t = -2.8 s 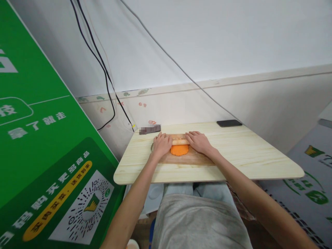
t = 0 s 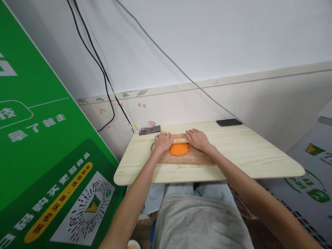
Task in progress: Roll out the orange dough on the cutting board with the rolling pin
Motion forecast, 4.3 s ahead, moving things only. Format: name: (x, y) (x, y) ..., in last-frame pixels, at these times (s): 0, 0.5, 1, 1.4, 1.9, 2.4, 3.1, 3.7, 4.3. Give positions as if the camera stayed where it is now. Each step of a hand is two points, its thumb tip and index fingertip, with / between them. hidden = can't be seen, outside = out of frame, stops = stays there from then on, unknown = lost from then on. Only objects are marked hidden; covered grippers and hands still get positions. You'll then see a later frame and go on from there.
wooden rolling pin: (180, 140) (180, 144) (180, 150) (180, 152) (180, 147) (180, 141) (180, 131) (183, 129) (183, 129)
orange dough: (179, 148) (179, 148) (179, 148) (179, 148) (179, 148) (179, 148) (179, 148) (181, 147) (178, 141)
left hand: (170, 136)/(171, 136) (170, 141)/(170, 141) (172, 151)/(169, 143) (172, 153)/(169, 144) (172, 145)/(169, 138) (172, 135)/(171, 135) (163, 130)/(164, 127) (185, 154)/(185, 141) (181, 144)/(176, 135)
right hand: (187, 134)/(187, 134) (188, 141)/(187, 137) (189, 153)/(189, 141) (190, 156)/(190, 141) (187, 148)/(189, 138) (184, 136)/(185, 134) (188, 135)/(188, 134) stops

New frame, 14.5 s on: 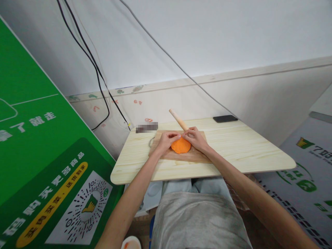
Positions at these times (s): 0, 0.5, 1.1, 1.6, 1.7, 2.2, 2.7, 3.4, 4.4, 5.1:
left hand: (181, 136)/(180, 136) (180, 134)/(178, 134) (179, 133)/(177, 133) (179, 133)/(179, 133) (179, 133)/(180, 133) (177, 133)/(178, 135) (177, 132)/(178, 133) (176, 130)/(176, 132) (177, 132)/(178, 131) (178, 134)/(179, 133)

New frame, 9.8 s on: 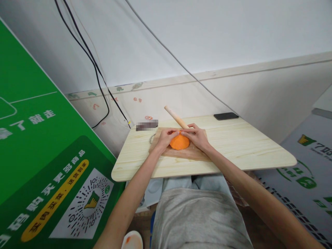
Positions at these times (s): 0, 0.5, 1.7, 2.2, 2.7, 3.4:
wooden rolling pin: (178, 120) (181, 120) (186, 118) (180, 125) hidden hidden
right hand: (181, 131)/(180, 131) (183, 130)/(182, 131) (188, 125)/(185, 126) (186, 131)/(185, 125) (184, 131)/(182, 131) (179, 127)/(179, 129)

